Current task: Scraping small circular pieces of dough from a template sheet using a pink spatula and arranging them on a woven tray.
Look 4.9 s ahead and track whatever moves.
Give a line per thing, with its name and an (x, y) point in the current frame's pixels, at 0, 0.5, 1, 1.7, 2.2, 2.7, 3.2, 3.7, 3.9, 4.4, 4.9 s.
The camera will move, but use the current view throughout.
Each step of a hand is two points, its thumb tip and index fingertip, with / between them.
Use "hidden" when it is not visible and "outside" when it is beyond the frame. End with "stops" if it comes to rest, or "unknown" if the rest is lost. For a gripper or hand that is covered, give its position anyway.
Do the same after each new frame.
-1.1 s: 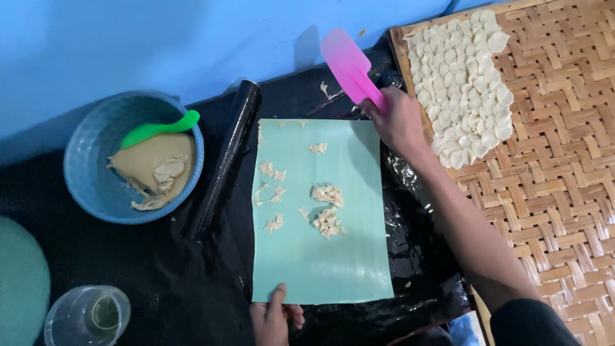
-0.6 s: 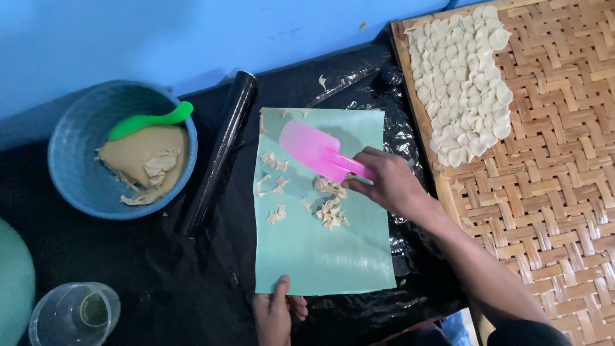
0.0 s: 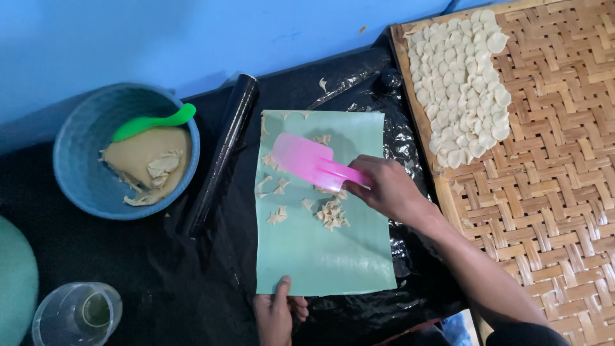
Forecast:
pink plastic spatula: (319, 166) (298, 84) (309, 76) (332, 126) (364, 128) (364, 129) (308, 148) (294, 116) (296, 147) (301, 141) (275, 170)
left hand: (284, 276)/(295, 281) (286, 271)/(297, 280) (288, 269)/(299, 276) (290, 267)/(303, 280) (291, 268)/(303, 285) (291, 269)/(304, 280) (296, 268)/(305, 278) (295, 266)/(306, 280) (294, 267)/(305, 282) (294, 263)/(306, 279) (289, 265)/(301, 278)
right hand: (347, 187)/(345, 177) (330, 94)/(322, 77) (337, 101)/(345, 91) (348, 157)/(356, 151) (384, 139)/(393, 139) (382, 144)/(391, 148) (328, 151)/(334, 145) (313, 112)/(324, 115) (316, 144)/(326, 139) (324, 142)/(330, 137) (291, 159)/(292, 150)

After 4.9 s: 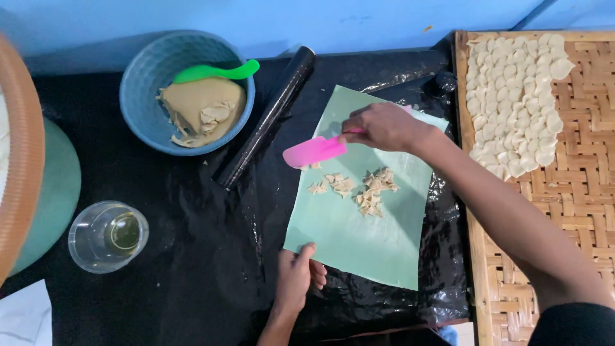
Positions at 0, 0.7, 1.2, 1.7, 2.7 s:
pink plastic spatula: (323, 149) (360, 187) (407, 163) (377, 188) (504, 173)
mint green template sheet: (366, 188) (366, 179) (364, 164) (352, 162) (368, 169)
pile of dough scraps: (372, 191) (357, 198) (370, 173) (348, 187) (367, 188)
left hand: (311, 245)/(319, 261) (308, 241)/(317, 250) (324, 238)/(336, 251) (308, 237)/(321, 247) (271, 213)/(260, 205)
right hand: (342, 142)/(343, 135) (380, 184)/(378, 178) (429, 176)/(436, 181) (430, 208)/(396, 190) (497, 201)/(512, 185)

